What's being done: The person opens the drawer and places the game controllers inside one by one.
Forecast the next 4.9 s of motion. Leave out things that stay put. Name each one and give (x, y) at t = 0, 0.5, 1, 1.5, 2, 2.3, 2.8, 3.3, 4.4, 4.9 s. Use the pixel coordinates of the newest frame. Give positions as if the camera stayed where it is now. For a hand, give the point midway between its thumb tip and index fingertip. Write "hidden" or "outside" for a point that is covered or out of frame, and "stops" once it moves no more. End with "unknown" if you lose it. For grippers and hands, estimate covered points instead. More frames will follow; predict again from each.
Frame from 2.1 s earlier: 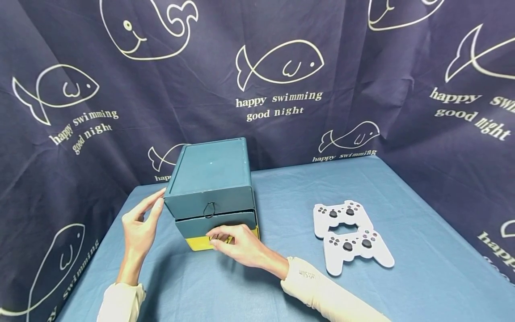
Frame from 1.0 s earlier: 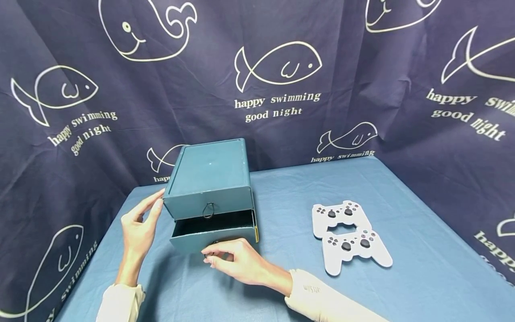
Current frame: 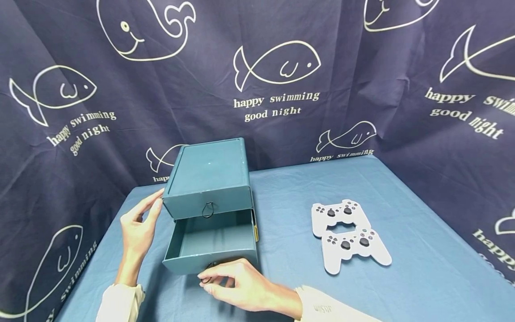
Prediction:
right hand: (206, 286) (206, 298) (207, 306) (208, 309) (216, 311) (238, 321) (290, 249) (341, 193) (360, 208) (358, 212)

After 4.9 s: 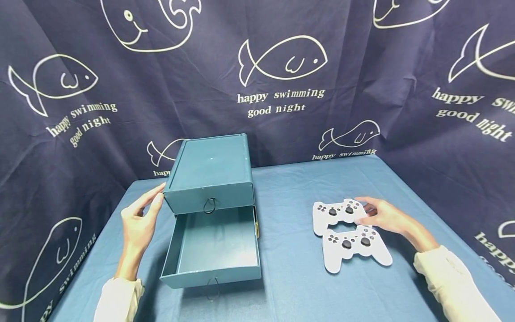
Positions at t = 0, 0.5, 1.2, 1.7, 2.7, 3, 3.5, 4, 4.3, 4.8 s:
white game controller: (340, 212) (340, 212) (339, 212) (337, 208) (335, 200) (327, 203) (314, 210) (293, 221) (275, 226) (250, 229)
right hand: (360, 211) (360, 213) (359, 211) (358, 208) (359, 202) (350, 205) (338, 211) (317, 221) (300, 226) (278, 228)

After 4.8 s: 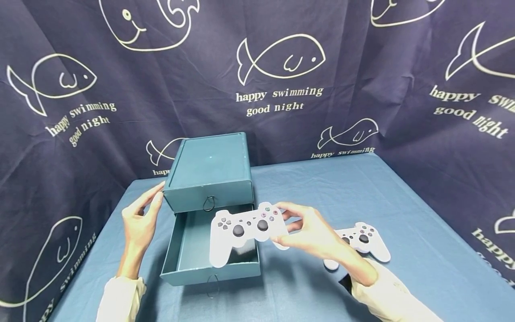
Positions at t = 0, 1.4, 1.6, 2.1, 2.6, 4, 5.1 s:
white game controller: (249, 226) (217, 226) (216, 227) (211, 230) (210, 238) (210, 244) (211, 242)
right hand: (277, 226) (248, 225) (245, 226) (239, 228) (235, 231) (230, 234) (224, 300)

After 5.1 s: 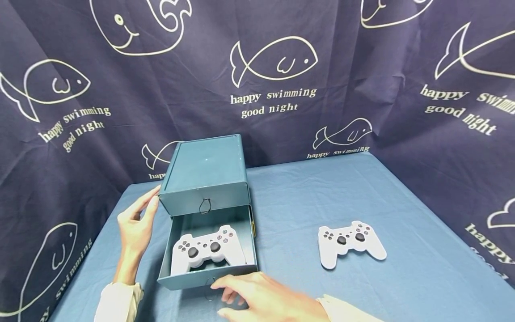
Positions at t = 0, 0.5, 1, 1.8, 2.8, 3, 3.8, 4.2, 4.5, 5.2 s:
teal drawer: (209, 252) (209, 252) (209, 252) (209, 252) (209, 248) (210, 245) (210, 232) (211, 226) (211, 222) (211, 218)
right hand: (221, 302) (213, 300) (208, 301) (206, 297) (207, 284) (207, 276) (208, 251) (208, 242) (209, 235) (209, 231)

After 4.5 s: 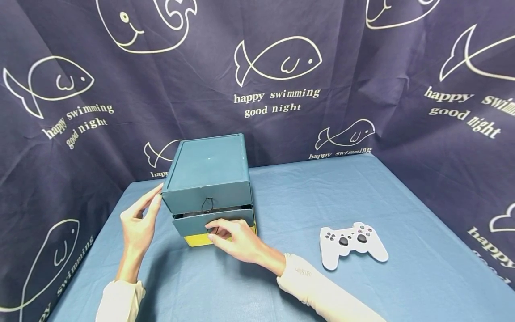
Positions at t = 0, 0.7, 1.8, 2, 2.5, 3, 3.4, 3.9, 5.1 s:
yellow drawer: (203, 240) (203, 240) (203, 240) (203, 240) (218, 235) (217, 236) (218, 241) (218, 247) (219, 258)
right hand: (211, 234) (211, 230) (226, 244) (225, 246) (224, 248) (224, 250) (224, 262) (224, 275) (225, 309)

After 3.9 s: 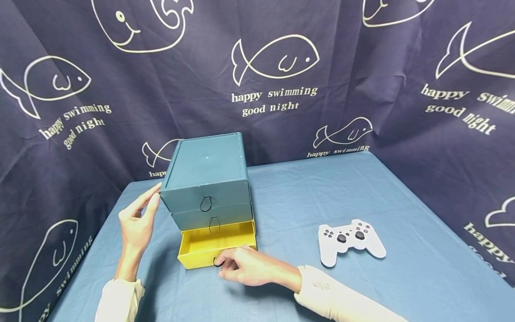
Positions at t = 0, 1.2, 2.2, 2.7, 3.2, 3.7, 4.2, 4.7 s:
yellow drawer: (216, 245) (218, 257) stops
right hand: (223, 274) (224, 307) (227, 311) (268, 283) (338, 242) (378, 228) (372, 234) (370, 237)

